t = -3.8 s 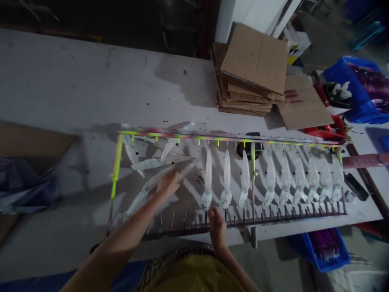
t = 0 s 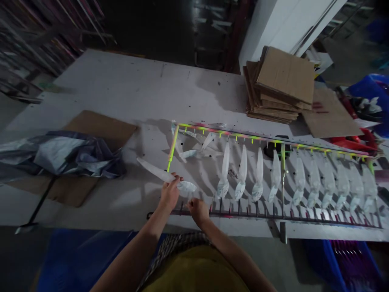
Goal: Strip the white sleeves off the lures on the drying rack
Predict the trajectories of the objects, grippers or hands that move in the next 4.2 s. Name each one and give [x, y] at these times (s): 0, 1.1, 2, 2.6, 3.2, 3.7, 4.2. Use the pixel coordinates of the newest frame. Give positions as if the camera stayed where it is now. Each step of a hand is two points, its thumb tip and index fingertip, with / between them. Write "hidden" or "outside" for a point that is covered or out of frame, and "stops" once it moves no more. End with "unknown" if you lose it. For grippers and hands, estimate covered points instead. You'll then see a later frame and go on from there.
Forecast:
white curved plastic piece: [167, 177] [187, 173] [198, 161] [198, 166] stops
white curved plastic piece: [196, 152] [196, 152] [196, 152] [194, 150] [146, 172] [150, 176] [161, 181]
left hand: [179, 178]/[175, 175] [195, 181]/[193, 179] [203, 166]/[200, 167] [193, 151]/[195, 148] [158, 185]/[157, 177] [155, 173]/[153, 166] [167, 177]/[164, 171]
right hand: [189, 205]/[189, 207] [191, 202]/[190, 204] [196, 193]/[194, 204] [197, 190]/[193, 200] [175, 203]/[172, 208] [171, 204]/[172, 206] [172, 200]/[175, 202]

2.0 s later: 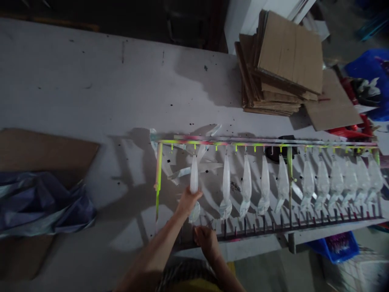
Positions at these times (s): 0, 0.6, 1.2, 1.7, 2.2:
white curved plastic piece: [188, 170] [186, 168] [122, 230] [130, 227] [149, 218]
left hand: [201, 191]/[198, 193] [186, 174]/[188, 168] [142, 260]/[140, 238] [135, 235]/[132, 216] [156, 227]/[151, 212]
right hand: [197, 226]/[197, 240] [199, 226]/[195, 235] [172, 246]/[170, 253] [167, 247]/[169, 247] [169, 240]/[172, 239]

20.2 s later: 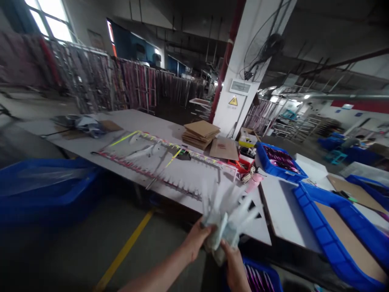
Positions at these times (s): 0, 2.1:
bunch of white plastic pieces: [222, 221] [195, 171]
left hand: [215, 226]/[214, 220] [169, 162]/[169, 161]

